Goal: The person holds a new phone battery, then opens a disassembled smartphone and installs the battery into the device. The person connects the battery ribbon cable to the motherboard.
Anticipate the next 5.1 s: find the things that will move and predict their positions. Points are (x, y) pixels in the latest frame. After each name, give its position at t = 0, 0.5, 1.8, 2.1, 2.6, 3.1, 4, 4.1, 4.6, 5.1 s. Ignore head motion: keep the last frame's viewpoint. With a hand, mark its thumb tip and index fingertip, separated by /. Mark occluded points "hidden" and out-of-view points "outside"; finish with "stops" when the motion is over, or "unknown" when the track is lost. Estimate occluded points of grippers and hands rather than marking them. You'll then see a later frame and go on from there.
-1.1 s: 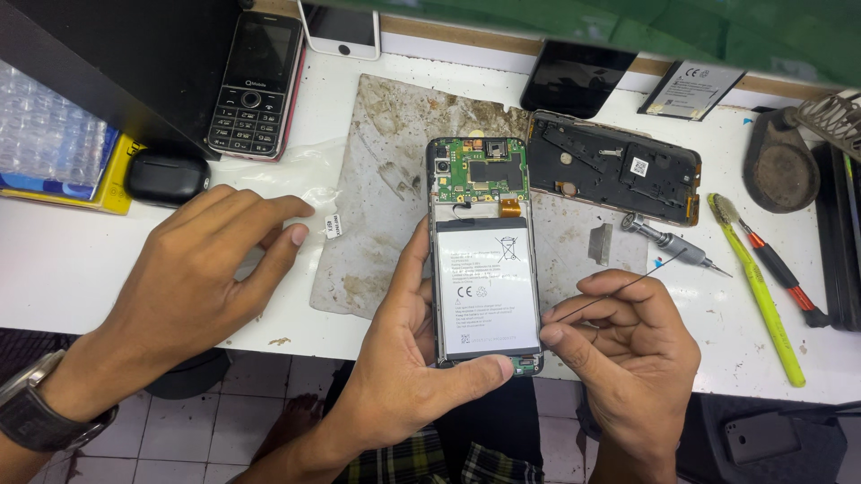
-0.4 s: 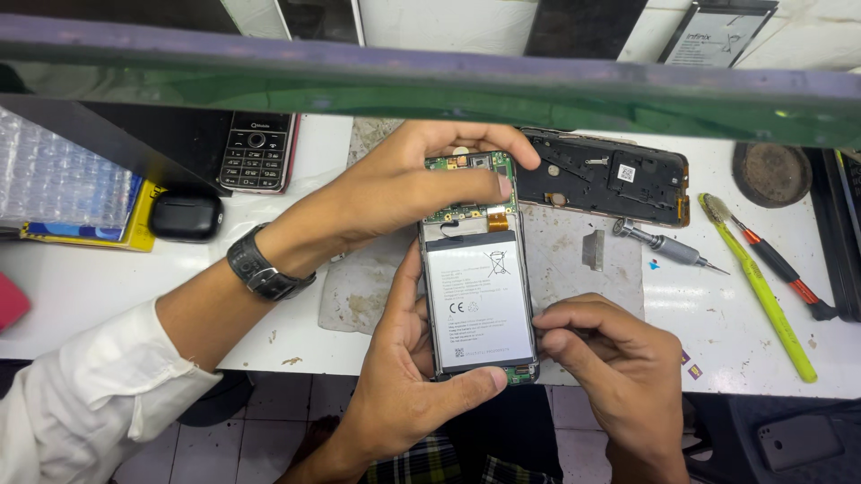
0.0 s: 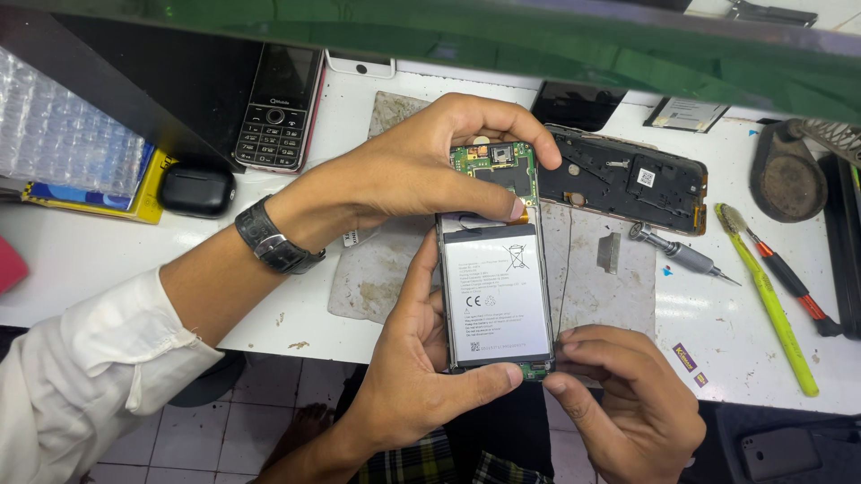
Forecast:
opened smartphone with battery and green circuit board: (494, 262) (501, 265) (491, 280) (491, 280) (487, 280) (486, 284) (458, 260) (456, 262) (477, 270) (474, 274)
left hand: (510, 370)/(452, 225) (504, 375)/(449, 229) (501, 364)/(444, 241) (493, 370)/(447, 243) (494, 369)/(440, 243) (491, 378)/(438, 242) (476, 373)/(417, 230) (474, 374)/(415, 233) (487, 359)/(433, 242) (469, 318)/(430, 244)
right hand: (555, 373)/(572, 344) (568, 333)/(587, 287) (623, 311)/(588, 278) (594, 299)/(561, 292) (582, 303)/(556, 297) (505, 404)/(512, 391) (598, 463)/(606, 446) (628, 394)/(634, 392) (558, 304)/(560, 326) (545, 308)/(544, 318)

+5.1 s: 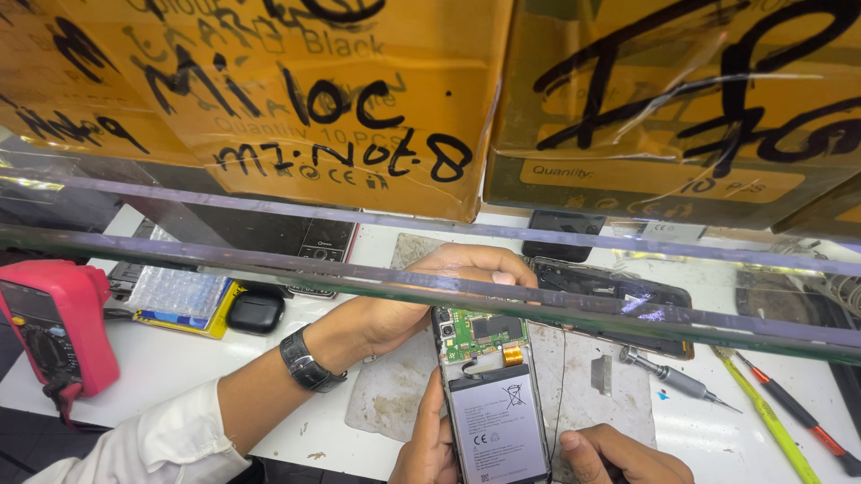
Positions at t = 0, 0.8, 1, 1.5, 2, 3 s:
left hand: (486, 438)/(451, 361) (506, 286)/(533, 296) (505, 340)/(519, 319) (511, 481)/(456, 375) (485, 439)/(454, 364) (497, 301)/(540, 308)
right hand: (567, 431)/(569, 442) (566, 407)/(570, 411) (570, 415)/(576, 420) (585, 413)/(587, 405) (529, 424)/(548, 391) (533, 430)/(551, 394)

